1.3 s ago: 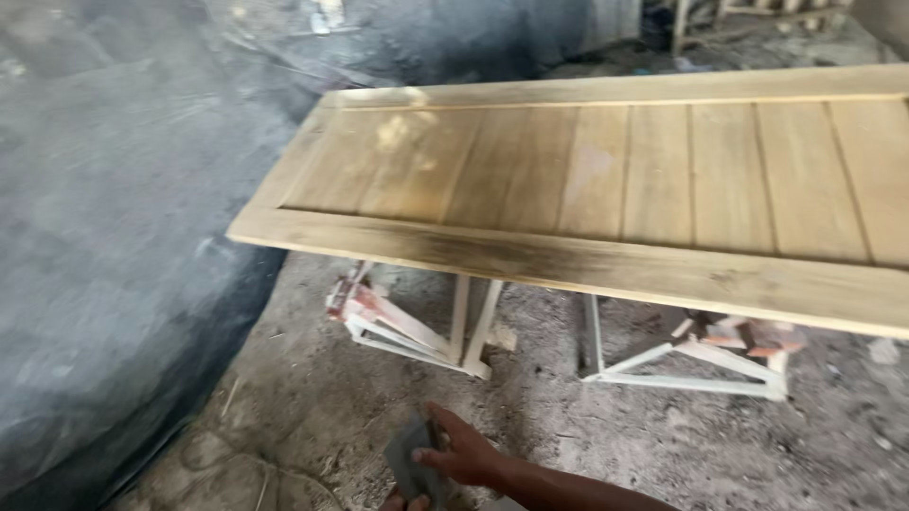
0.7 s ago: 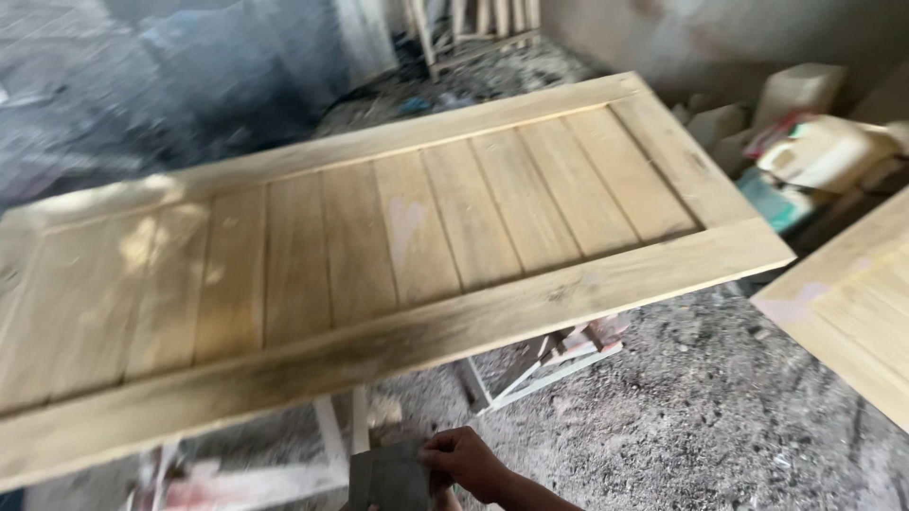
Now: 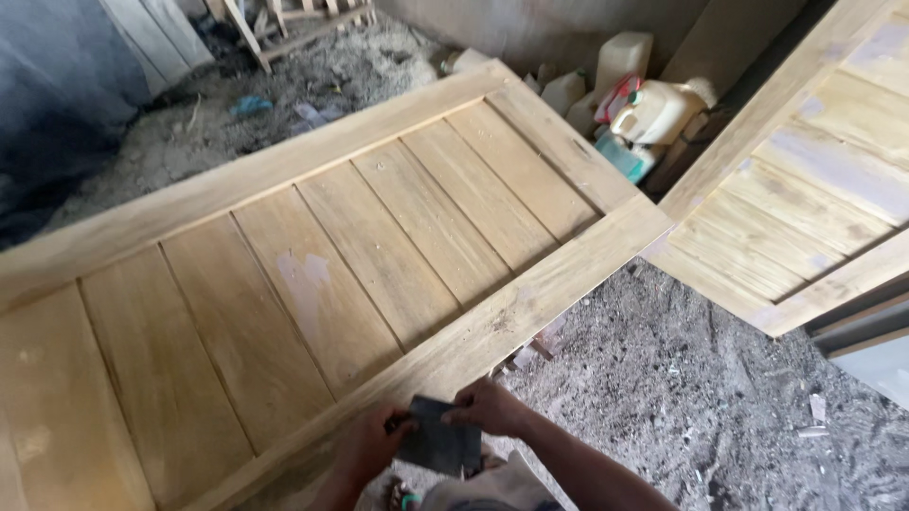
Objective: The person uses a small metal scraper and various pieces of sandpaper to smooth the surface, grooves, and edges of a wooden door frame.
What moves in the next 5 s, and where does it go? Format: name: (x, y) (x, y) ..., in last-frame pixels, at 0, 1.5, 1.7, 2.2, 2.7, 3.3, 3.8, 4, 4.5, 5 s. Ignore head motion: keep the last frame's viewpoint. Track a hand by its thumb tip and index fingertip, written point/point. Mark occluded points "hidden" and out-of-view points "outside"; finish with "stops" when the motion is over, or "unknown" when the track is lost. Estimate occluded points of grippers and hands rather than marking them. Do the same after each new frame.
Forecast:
small metal scraper blade: (426, 437) (410, 355) (413, 361) (417, 372) (413, 377) (411, 383) (416, 386) (412, 393) (416, 392) (423, 379)
larger dark metal scraper blade: (449, 439) (435, 369) (438, 368) (448, 372) (428, 347) (426, 365) (435, 373) (411, 364) (467, 367) (465, 376)
left hand: (411, 426)/(407, 418) (403, 378)/(383, 350) (410, 385)/(389, 361) (409, 405)/(403, 393) (402, 409)/(398, 401) (401, 401)/(388, 366) (405, 401)/(401, 375) (400, 400)/(394, 371) (394, 413)/(387, 386) (414, 406)/(406, 380)
right hand: (446, 417)/(463, 416) (434, 368)/(438, 369) (432, 360)/(439, 353) (453, 377)/(456, 374) (424, 351)/(433, 344) (421, 365)/(420, 357) (433, 374)/(436, 369) (407, 362)/(413, 352) (464, 373)/(459, 357) (464, 372)/(458, 362)

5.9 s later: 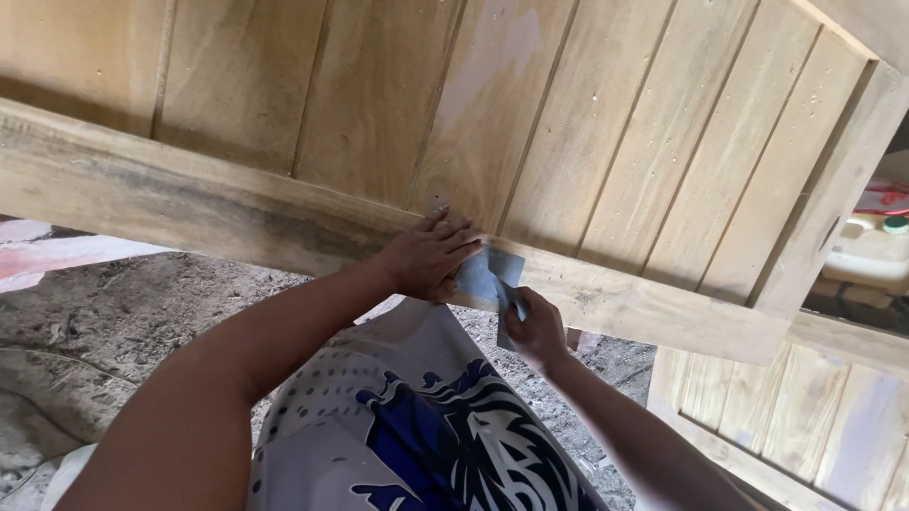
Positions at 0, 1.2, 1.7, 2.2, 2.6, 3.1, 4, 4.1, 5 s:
small metal scraper blade: (487, 275) (475, 278) (469, 270) (464, 272) (485, 266) (480, 273) (469, 267) (469, 263) (441, 263)
larger dark metal scraper blade: (508, 311) (503, 290) (501, 289) (489, 287) (471, 287) (466, 297) (452, 280) (450, 274) (469, 292)
left hand: (453, 283)/(477, 241) (454, 306)/(465, 251) (448, 297)/(465, 239) (432, 286)/(470, 240) (423, 277)/(463, 238) (415, 270)/(459, 240) (434, 246)/(464, 229) (443, 227)/(460, 208) (429, 274)/(433, 224)
right hand: (507, 306)/(503, 298) (495, 282)/(502, 276) (500, 283)/(503, 278) (485, 280)/(487, 266) (472, 296)/(471, 289) (465, 293)/(465, 270) (456, 288)/(460, 285) (450, 282)/(456, 280) (469, 285)/(490, 257)

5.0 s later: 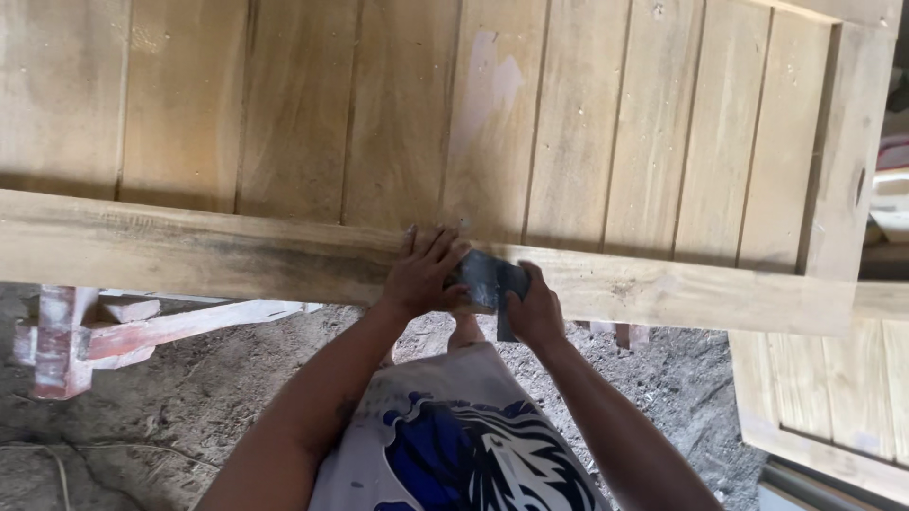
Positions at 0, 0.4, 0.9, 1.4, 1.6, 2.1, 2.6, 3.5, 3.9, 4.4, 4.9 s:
small metal scraper blade: (480, 277) (460, 284) (470, 275) (472, 284) (484, 302) (516, 303) (511, 282) (241, 380) (293, 353) (379, 371) (478, 321)
larger dark metal scraper blade: (510, 298) (472, 247) (507, 257) (490, 261) (517, 302) (570, 280) (599, 323) (421, 287) (383, 342) (408, 468) (601, 336)
left hand: (470, 287)/(466, 243) (438, 292)/(442, 263) (437, 299)/(437, 286) (441, 291)/(444, 278) (440, 291)/(439, 281) (505, 316)/(519, 268) (514, 272)/(511, 263) (219, 386)/(213, 360) (257, 360)/(277, 338) (360, 393)/(366, 310) (477, 336)/(476, 315)
right hand: (508, 290)/(522, 263) (477, 239)/(487, 223) (501, 254)/(513, 239) (487, 256)/(499, 238) (508, 294)/(513, 273) (568, 273)/(583, 260) (606, 329)/(617, 304) (419, 285)/(424, 276) (395, 354)/(371, 331) (419, 452)/(393, 430) (614, 329)/(596, 296)

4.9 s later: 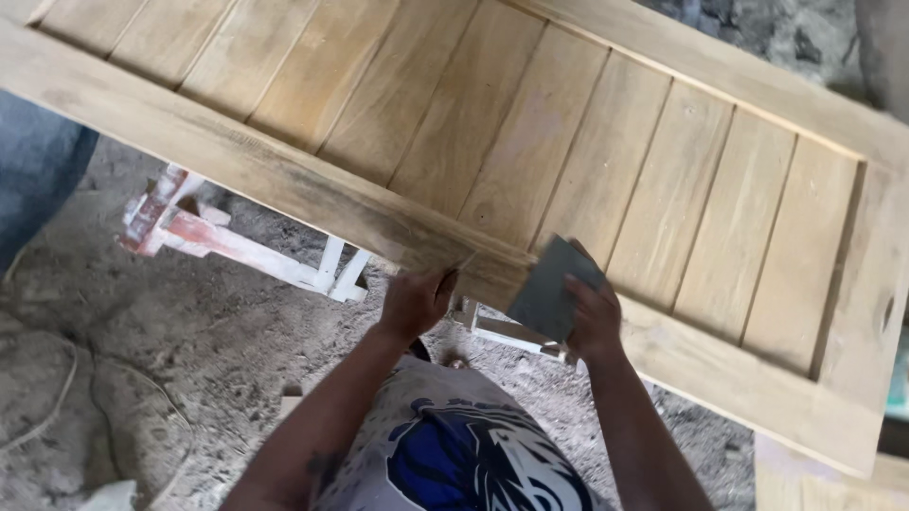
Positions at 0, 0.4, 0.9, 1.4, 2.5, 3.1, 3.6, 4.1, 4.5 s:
small metal scraper blade: (457, 270) (479, 259) (479, 263) (480, 260) (469, 262) (485, 267) (481, 259) stops
larger dark metal scraper blade: (554, 290) (515, 294) (498, 288) (517, 294) (475, 255) (489, 296) (473, 287) (462, 274) (448, 263)
left hand: (452, 278)/(458, 266) (463, 309)/(479, 281) (465, 317)/(469, 291) (468, 322)/(469, 288) (460, 333)/(467, 294) (446, 311)/(455, 274) (424, 291)/(411, 258) (459, 322)/(457, 328) (469, 335)/(466, 336)
right hand: (565, 283)/(557, 254) (528, 306)/(513, 286) (478, 295)/(471, 273) (501, 308)/(492, 286) (471, 263)/(470, 242) (491, 314)/(478, 297) (482, 296)/(467, 284) (473, 283)/(456, 266) (452, 275)/(442, 251)

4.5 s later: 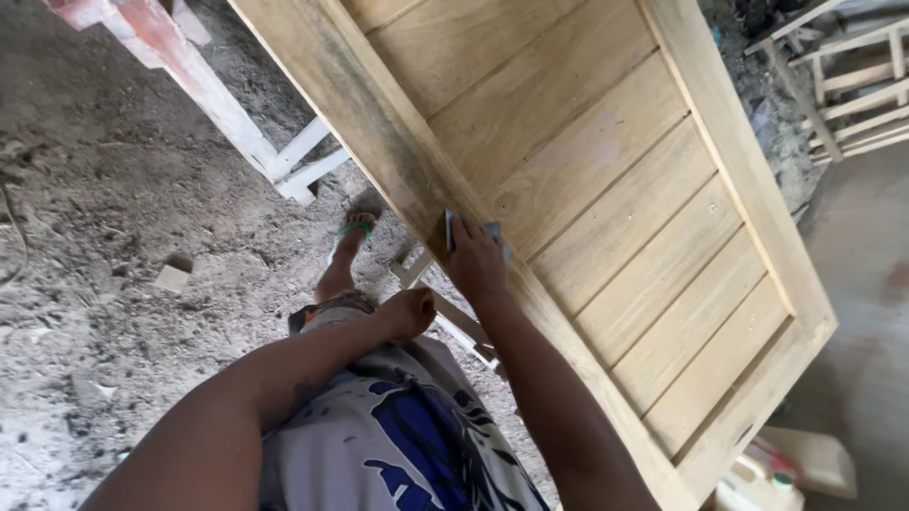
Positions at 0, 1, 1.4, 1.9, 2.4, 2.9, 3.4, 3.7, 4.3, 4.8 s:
small metal scraper blade: (486, 237) (486, 237) (486, 237) (490, 245) (462, 281) (396, 476) (325, 429) (282, 496) (393, 364) (472, 343)
larger dark metal scraper blade: (456, 234) (552, 358) (529, 416) (519, 468) outside (469, 469) outside outside (467, 424) (473, 453)
left hand: (432, 309)/(427, 307) (451, 261)/(445, 263) (463, 272)/(446, 269) (483, 280)/(478, 219) (455, 288)/(465, 280) (382, 498)/(420, 431) (280, 439)/(320, 401) outside/(294, 470) (392, 400)/(408, 358) (494, 378)/(499, 340)
right hand: (454, 249)/(456, 220) (575, 356)/(564, 336) (550, 410)/(546, 395) (557, 462)/(546, 421) outside/(535, 466) (542, 496)/(463, 346) outside/(385, 375) outside/(431, 400) (456, 445)/(457, 430) (471, 462)/(496, 434)

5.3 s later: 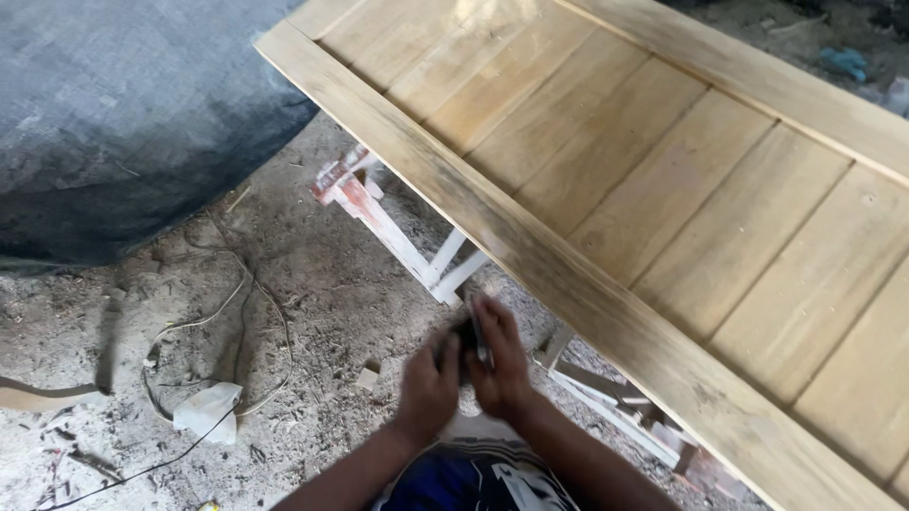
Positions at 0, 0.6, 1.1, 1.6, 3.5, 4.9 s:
small metal scraper blade: (457, 348) (320, 267) (292, 181) (240, 150) outside outside
larger dark metal scraper blade: (479, 332) (443, 286) (319, 199) (279, 88) (305, 67) outside
left hand: (455, 341)/(471, 339) (302, 247)/(311, 239) (273, 159)/(285, 174) (217, 129)/(232, 135) outside outside
right hand: (472, 347)/(476, 299) (451, 281)/(447, 282) (325, 177)/(326, 191) (295, 66)/(294, 80) (318, 58)/(319, 66) outside

